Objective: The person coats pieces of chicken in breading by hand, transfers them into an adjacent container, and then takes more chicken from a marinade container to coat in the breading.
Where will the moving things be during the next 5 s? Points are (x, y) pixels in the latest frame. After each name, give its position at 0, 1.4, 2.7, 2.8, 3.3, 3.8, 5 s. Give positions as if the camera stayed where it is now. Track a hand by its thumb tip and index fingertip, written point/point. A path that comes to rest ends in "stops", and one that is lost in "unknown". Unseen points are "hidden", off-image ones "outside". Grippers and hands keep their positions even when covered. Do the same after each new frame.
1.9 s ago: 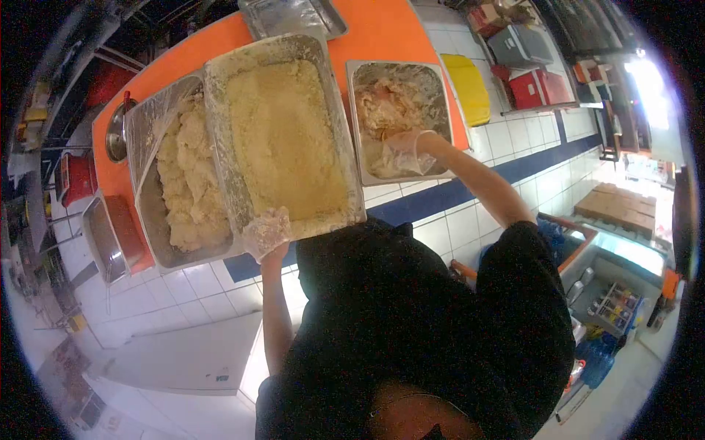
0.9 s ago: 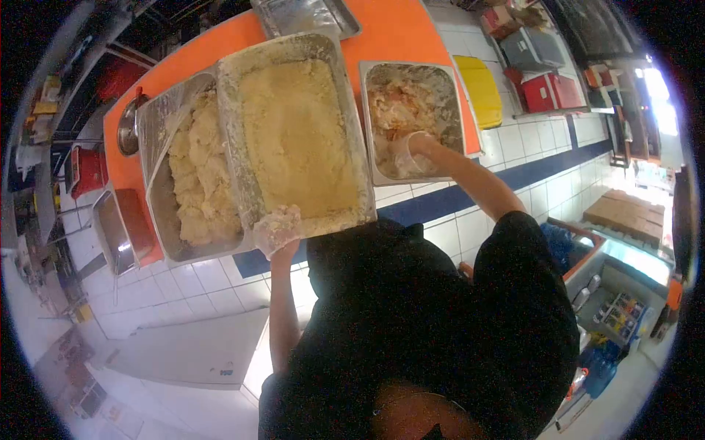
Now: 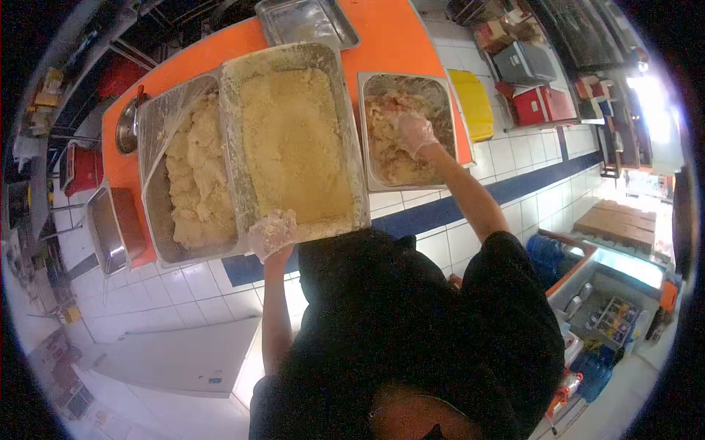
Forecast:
marinated raw chicken piece: (394, 119) (406, 122) (263, 114) stops
marinated raw chicken piece: hidden hidden hidden (389, 123) (384, 159) (392, 147) (382, 164)
right hand: (398, 138)/(398, 123) (418, 125)/(417, 104) (399, 126)/(395, 119) (402, 139)/(400, 134) (390, 159)/(385, 154) (403, 151)/(396, 140) (388, 164)/(382, 160)

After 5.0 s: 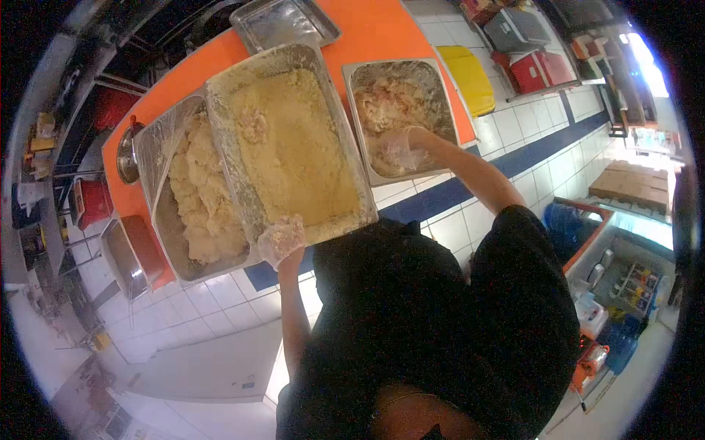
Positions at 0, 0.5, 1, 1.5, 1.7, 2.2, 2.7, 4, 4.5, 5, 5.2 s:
marinated raw chicken piece: (382, 155) (401, 102) (381, 156) (400, 95) (384, 146) (380, 155) (407, 100) (415, 103) (313, 87) (276, 120) (276, 120)
right hand: (388, 154)/(382, 151) (408, 110)/(402, 102) (387, 163)/(380, 157) (407, 103)/(401, 94) (392, 147)/(387, 143) (387, 158)/(380, 154) (412, 111)/(407, 104) (418, 103)/(411, 89) (299, 77)/(288, 72) (294, 172)/(284, 168) (351, 138)/(336, 128)

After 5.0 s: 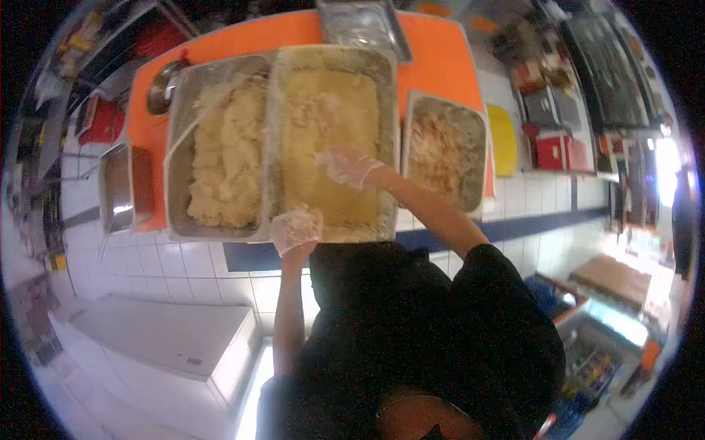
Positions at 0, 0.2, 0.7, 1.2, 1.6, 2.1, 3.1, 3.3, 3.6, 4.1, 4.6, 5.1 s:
marinated raw chicken piece: hidden hidden (444, 167) (467, 136) (433, 184) (437, 157) (402, 183) (405, 180) (424, 154) (420, 186) (412, 184) (440, 182)
right hand: (335, 167)/(325, 160) (398, 157)/(388, 143) (448, 181)/(443, 175) (459, 151)/(464, 133) (440, 187)/(438, 181) (436, 168)/(441, 156) (406, 181)/(402, 176) (409, 187)/(405, 175) (433, 168)/(433, 156) (425, 185)/(423, 184) (425, 191)/(420, 185) (448, 189)/(445, 182)

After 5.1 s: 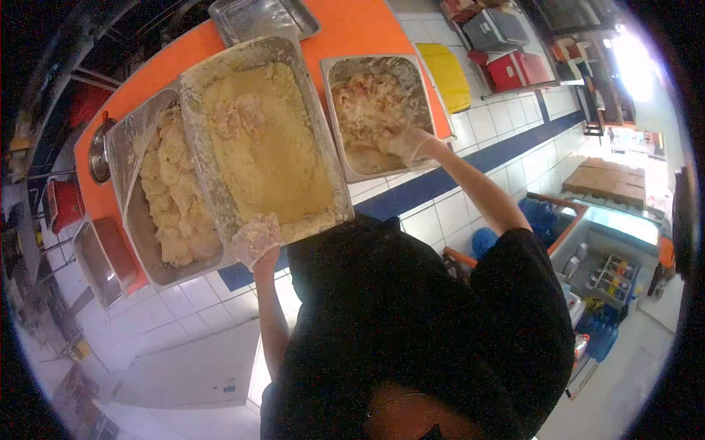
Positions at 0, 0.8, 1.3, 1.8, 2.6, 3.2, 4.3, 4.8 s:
marinated raw chicken piece: (388, 141) (381, 131) (372, 82) (268, 74) (276, 110) stops
marinated raw chicken piece: hidden hidden hidden hidden (348, 101) (362, 155) (384, 112) (358, 118)
right hand: (396, 146)/(392, 139) (391, 144)/(380, 136) (383, 91)/(372, 74) (261, 83)/(251, 81) (353, 112)/(344, 106) (372, 155)/(374, 151) (384, 129)/(380, 114) (368, 123)/(368, 118)

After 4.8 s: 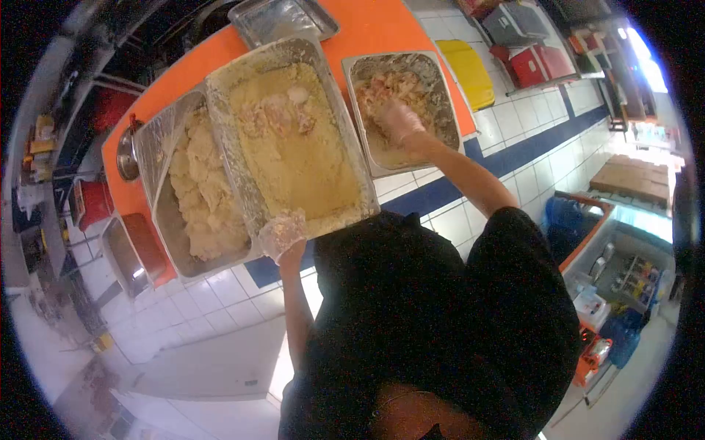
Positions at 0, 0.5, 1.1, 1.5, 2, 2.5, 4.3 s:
marinated raw chicken piece: (382, 114) (411, 99) (402, 117) (397, 117) (402, 144) (387, 148) (409, 100)
right hand: (392, 120)/(392, 115) (410, 118)/(403, 110) (406, 127)/(408, 123) (399, 120)/(399, 110) (412, 149)/(413, 141) (384, 154)/(385, 149) (407, 102)/(402, 93)

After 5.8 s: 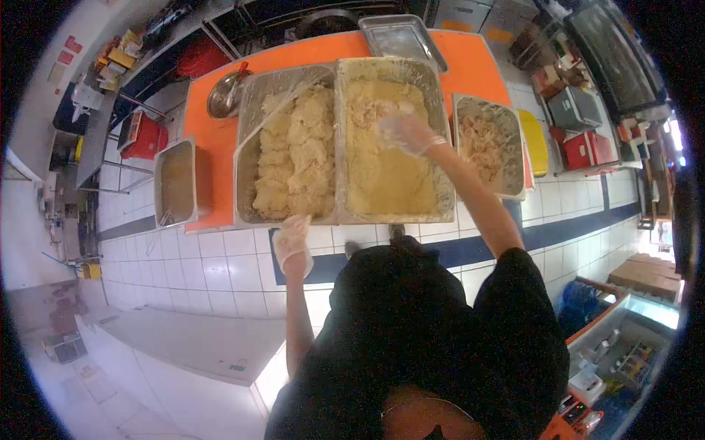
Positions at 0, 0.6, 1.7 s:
marinated raw chicken piece: (384, 134) (372, 149) (372, 149)
left hand: (308, 232)/(308, 220) (369, 186)/(371, 184) (375, 181)/(378, 174)
right hand: (389, 142)/(386, 135) (392, 205)/(382, 193) (438, 176)/(431, 162)

